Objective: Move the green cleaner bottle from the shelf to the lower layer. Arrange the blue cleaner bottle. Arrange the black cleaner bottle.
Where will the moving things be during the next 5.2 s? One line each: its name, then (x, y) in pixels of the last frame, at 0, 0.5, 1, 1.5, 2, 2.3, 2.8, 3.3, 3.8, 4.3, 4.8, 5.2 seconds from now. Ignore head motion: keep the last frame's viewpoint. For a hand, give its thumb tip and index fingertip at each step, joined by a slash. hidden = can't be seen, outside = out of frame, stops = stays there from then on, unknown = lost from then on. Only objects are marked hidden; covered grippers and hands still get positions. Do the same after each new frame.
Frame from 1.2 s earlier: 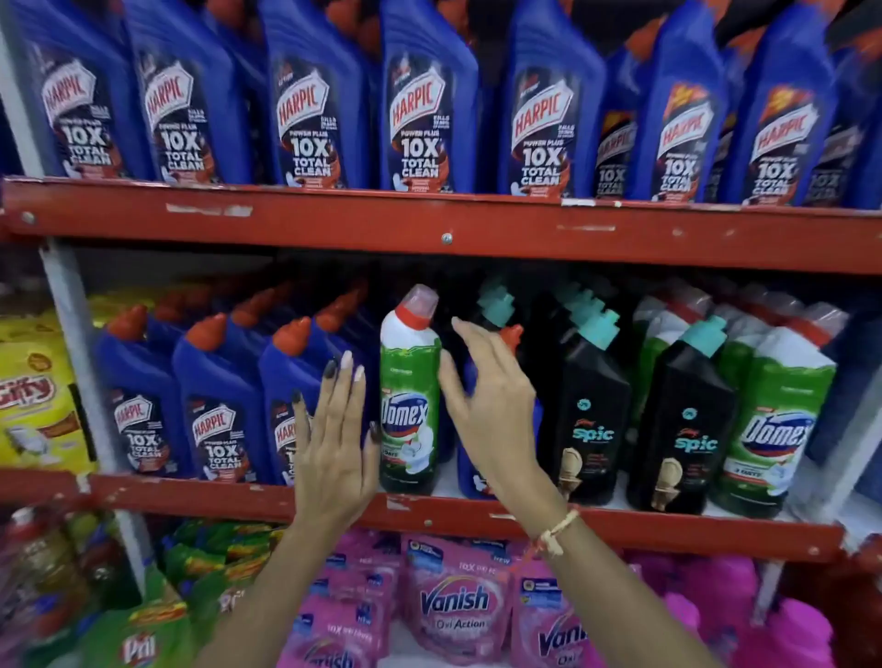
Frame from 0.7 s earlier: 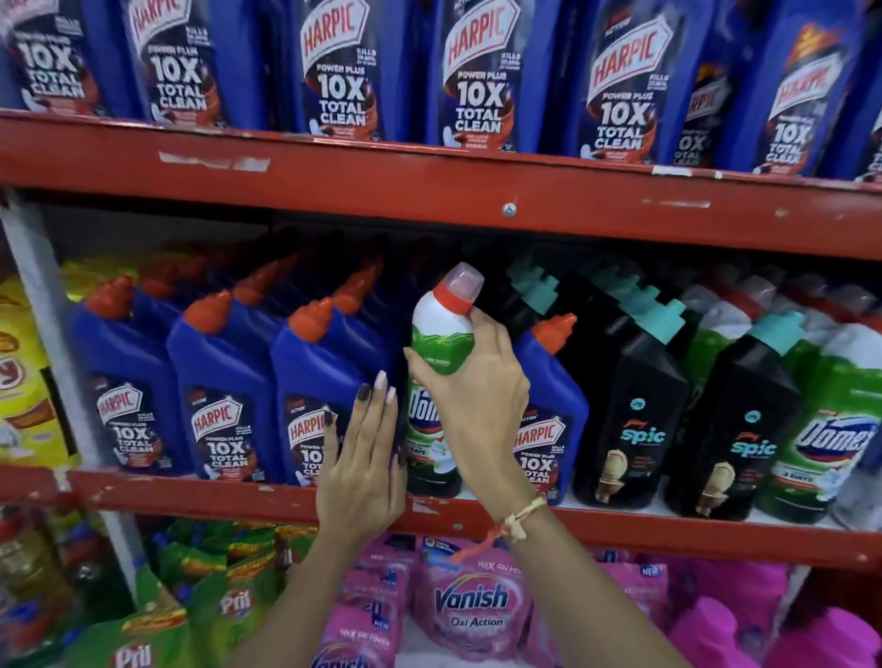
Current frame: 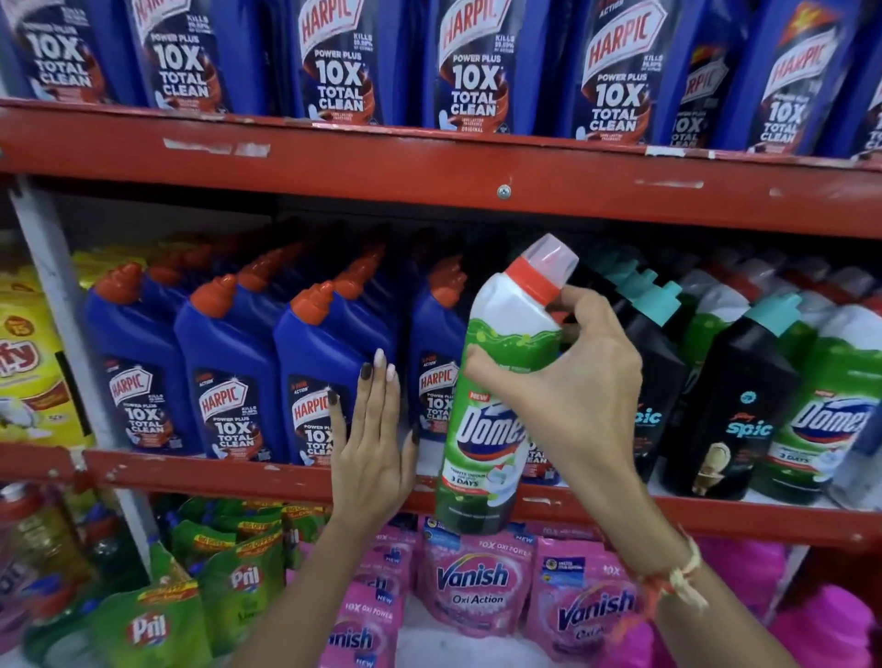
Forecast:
green Domex cleaner bottle: (499, 393) (494, 560) (497, 631) (503, 637) (509, 611) stops
blue Harpic cleaner bottle: (537, 392) (537, 392) (537, 392) (537, 392) (537, 392) (528, 391) (462, 380) (432, 384) (447, 380) stops
black Spic cleaner bottle: (732, 404) (732, 404) (732, 404) (732, 404) (732, 404) (732, 404) (732, 404) (732, 404) (732, 404) (733, 399) (641, 358) (530, 376)
left hand: (408, 414)/(386, 361) (409, 421)/(393, 368) (408, 422)/(394, 371) (409, 423)/(394, 372) (410, 423)/(396, 372) (412, 423)/(393, 372) (410, 421)/(390, 370) (410, 423)/(391, 370) (429, 419)/(413, 362) (444, 414)/(423, 360) (442, 418)/(425, 359) (443, 422)/(427, 360)
right hand: (470, 350)/(533, 295) (465, 552)/(511, 505) (469, 628)/(512, 569) (482, 619)/(513, 551) (512, 466)/(522, 451) (506, 350)/(573, 308) (429, 323)/(478, 307) (398, 331)/(446, 304) (618, 312)/(629, 305) (704, 346)/(769, 337) (622, 268)/(689, 252) (495, 320)/(556, 309)

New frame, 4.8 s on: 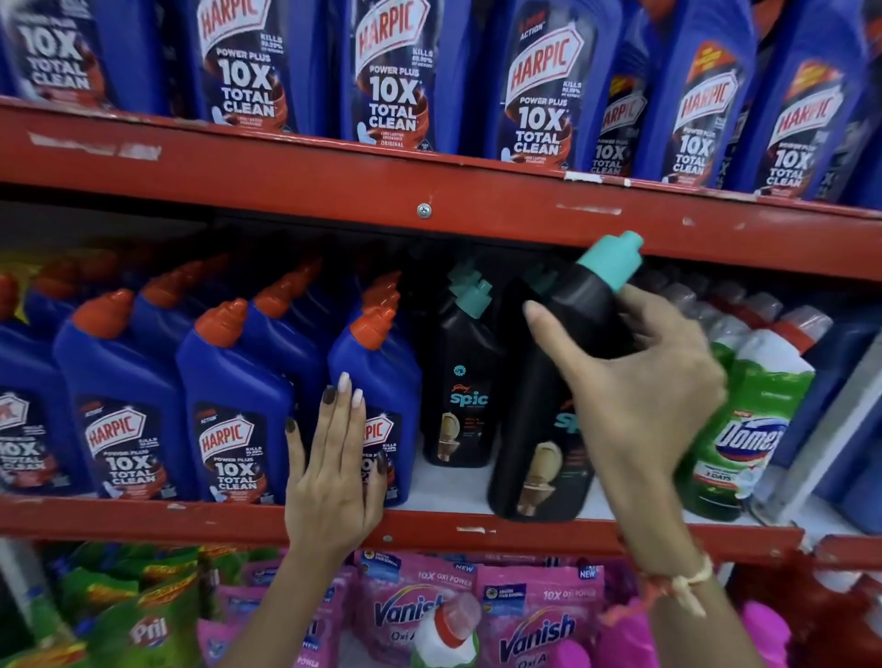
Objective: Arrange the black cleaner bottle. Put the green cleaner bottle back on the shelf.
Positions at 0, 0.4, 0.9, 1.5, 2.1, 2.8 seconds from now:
green Domex cleaner bottle: (446, 650) (446, 650) (446, 650) outside (464, 647) (698, 400)
black Spic cleaner bottle: (562, 388) (460, 403) (460, 407) (468, 404) stops
right hand: (541, 297)/(609, 280) (424, 345)/(488, 333) (424, 351)/(492, 341) (406, 632)/(489, 587) (429, 640)/(493, 599) (682, 358)/(720, 359)

